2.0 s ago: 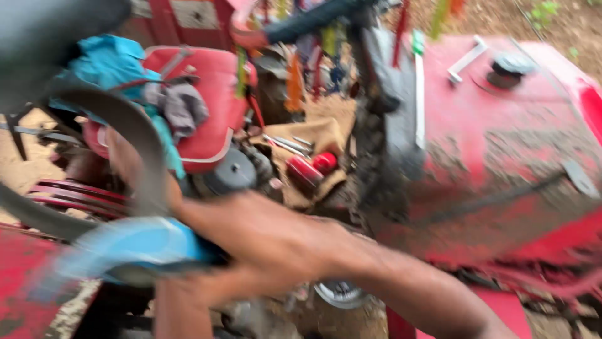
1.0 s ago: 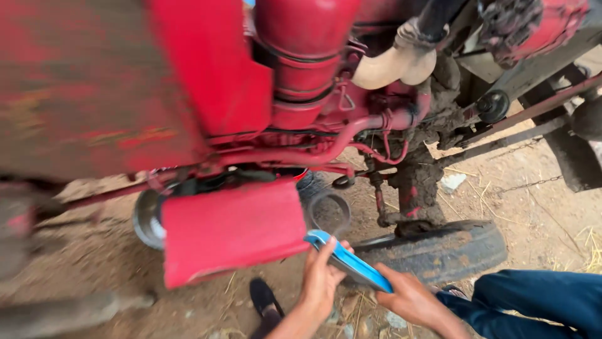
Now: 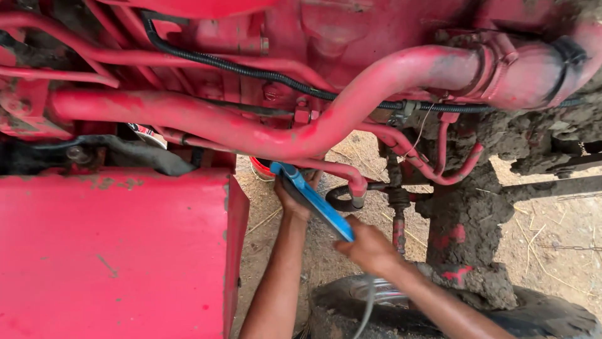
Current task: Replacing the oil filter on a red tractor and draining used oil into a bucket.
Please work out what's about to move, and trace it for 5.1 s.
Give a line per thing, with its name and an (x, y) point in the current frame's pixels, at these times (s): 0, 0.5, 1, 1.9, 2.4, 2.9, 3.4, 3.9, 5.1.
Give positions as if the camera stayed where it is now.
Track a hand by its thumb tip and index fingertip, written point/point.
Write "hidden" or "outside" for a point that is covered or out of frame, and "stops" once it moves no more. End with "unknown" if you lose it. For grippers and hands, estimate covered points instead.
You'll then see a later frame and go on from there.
blue strap wrench: (315, 201) (313, 204) (309, 215) (310, 220) (295, 226) (314, 224) (345, 231) (311, 236) (334, 244)
left hand: (276, 165)/(299, 150) (276, 163)/(297, 148) (274, 165)/(295, 145) (290, 222)/(321, 213) (294, 288)/(318, 276) (299, 247)/(307, 246) (328, 224)/(304, 205) (301, 257)/(333, 270) (299, 217)/(293, 215)
right hand: (334, 243)/(344, 228) (331, 256)/(337, 240) (315, 270)/(335, 241) (314, 268)/(309, 259) (289, 275)/(283, 262) (314, 272)/(317, 269) (364, 270)/(362, 264) (309, 280)/(311, 276) (361, 274)/(361, 255)

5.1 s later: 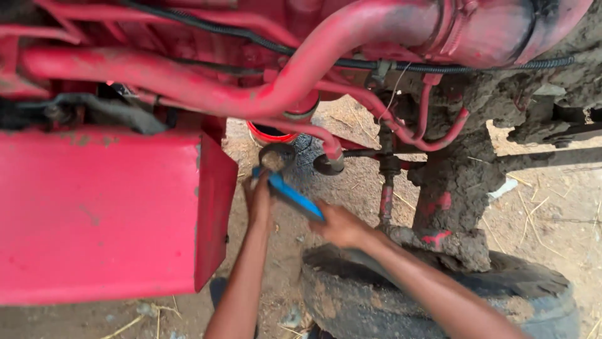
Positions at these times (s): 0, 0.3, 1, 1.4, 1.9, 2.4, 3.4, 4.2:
blue strap wrench: (293, 198) (371, 259) (330, 144) (330, 139) (336, 126) (336, 123) (338, 147) (342, 160)
left hand: (261, 171)/(258, 169) (306, 221)/(325, 222) (250, 118)/(264, 120) (248, 113)/(256, 106) (247, 106)/(260, 97) (251, 106)/(261, 95) (356, 166)/(356, 159) (358, 151)/(358, 156)
right hand: (314, 226)/(319, 209) (421, 286)/(405, 257) (350, 158)/(344, 140) (355, 151)/(350, 132) (353, 137)/(349, 121) (357, 132)/(351, 114) (377, 167)/(384, 152) (376, 193)/(388, 183)

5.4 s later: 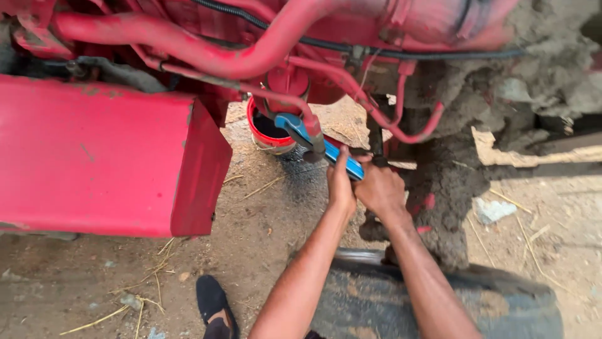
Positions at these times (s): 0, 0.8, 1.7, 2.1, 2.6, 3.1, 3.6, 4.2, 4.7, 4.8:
blue strap wrench: (325, 149) (327, 155) (337, 119) (336, 122) (343, 127) (341, 132) (342, 136) (326, 148) (337, 117) (338, 118)
left hand: (345, 149)/(358, 154) (293, 171)/(299, 169) (288, 133)/(287, 124) (288, 131)/(284, 122) (293, 128)/(264, 96) (292, 127)/(267, 97) (291, 127)/(266, 97) (281, 122)/(264, 96) (299, 133)/(287, 117) (302, 132)/(282, 114)
right hand: (361, 178)/(364, 173) (347, 182)/(355, 166) (350, 128)/(357, 121) (353, 123)/(357, 117) (360, 144)/(366, 132) (361, 148)/(365, 137) (362, 146)/(362, 141) (341, 169)/(347, 163) (357, 137)/(361, 122) (358, 137)/(363, 123)

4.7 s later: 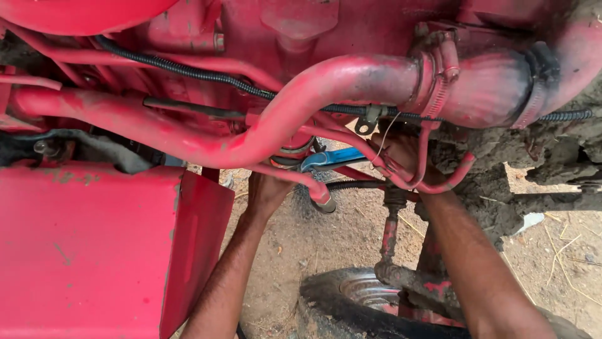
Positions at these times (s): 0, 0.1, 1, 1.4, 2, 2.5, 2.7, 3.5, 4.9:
blue strap wrench: (348, 155) (350, 157) (356, 173) (356, 176) (353, 185) (347, 195) (346, 197) (349, 158) (349, 184)
left hand: (306, 178)/(292, 158) (309, 178)/(286, 156) (301, 171)/(288, 153) (300, 173)/(290, 156) (297, 170)/(279, 137) (292, 169)/(275, 133) (292, 167)/(273, 133) (313, 170)/(265, 141) (301, 176)/(277, 135)
right hand: (371, 175)/(375, 157) (371, 175)/(376, 159) (372, 184)/(380, 176) (372, 189)/(379, 178) (369, 197)/(373, 189) (359, 211)/(369, 199) (357, 216)/(368, 205) (372, 166)/(376, 149) (367, 200)/(378, 189)

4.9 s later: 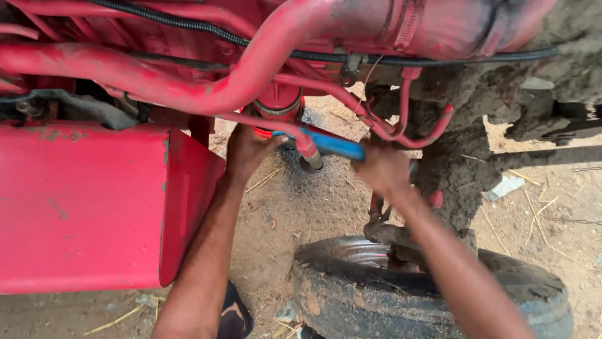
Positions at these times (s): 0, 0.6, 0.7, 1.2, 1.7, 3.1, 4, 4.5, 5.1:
blue strap wrench: (335, 146) (338, 135) (338, 146) (330, 156) (315, 147) (341, 121) (326, 148) (336, 116) (325, 153)
left hand: (286, 140)/(259, 98) (284, 142)/(248, 111) (280, 139)/(249, 106) (274, 125)/(256, 89) (278, 135)/(252, 95) (288, 129)/(251, 92) (274, 131)/(249, 92) (290, 132)/(255, 98) (276, 130)/(255, 94)
right hand: (354, 161)/(363, 149) (358, 152)/(371, 143) (353, 164)/(363, 152) (344, 176)/(357, 168) (322, 170)/(321, 139) (331, 139)/(356, 122) (335, 165)/(340, 147) (350, 124)/(359, 118) (332, 166)/(345, 157)

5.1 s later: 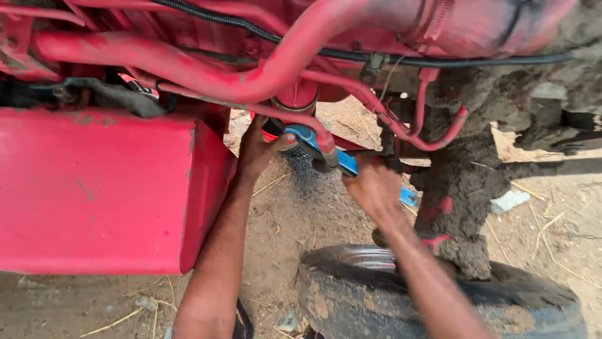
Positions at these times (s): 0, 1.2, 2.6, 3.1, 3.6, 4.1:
blue strap wrench: (342, 162) (345, 165) (350, 157) (347, 147) (410, 248) (286, 180)
left hand: (295, 138)/(276, 102) (295, 134)/(277, 101) (308, 144)/(277, 106) (298, 156)/(283, 138) (280, 211)/(289, 208) (240, 148)/(263, 136)
right hand: (349, 175)/(361, 167) (344, 180)/(363, 175) (355, 173)/(373, 163) (356, 164)/(367, 150) (439, 284)/(452, 272) (302, 219)/(311, 197)

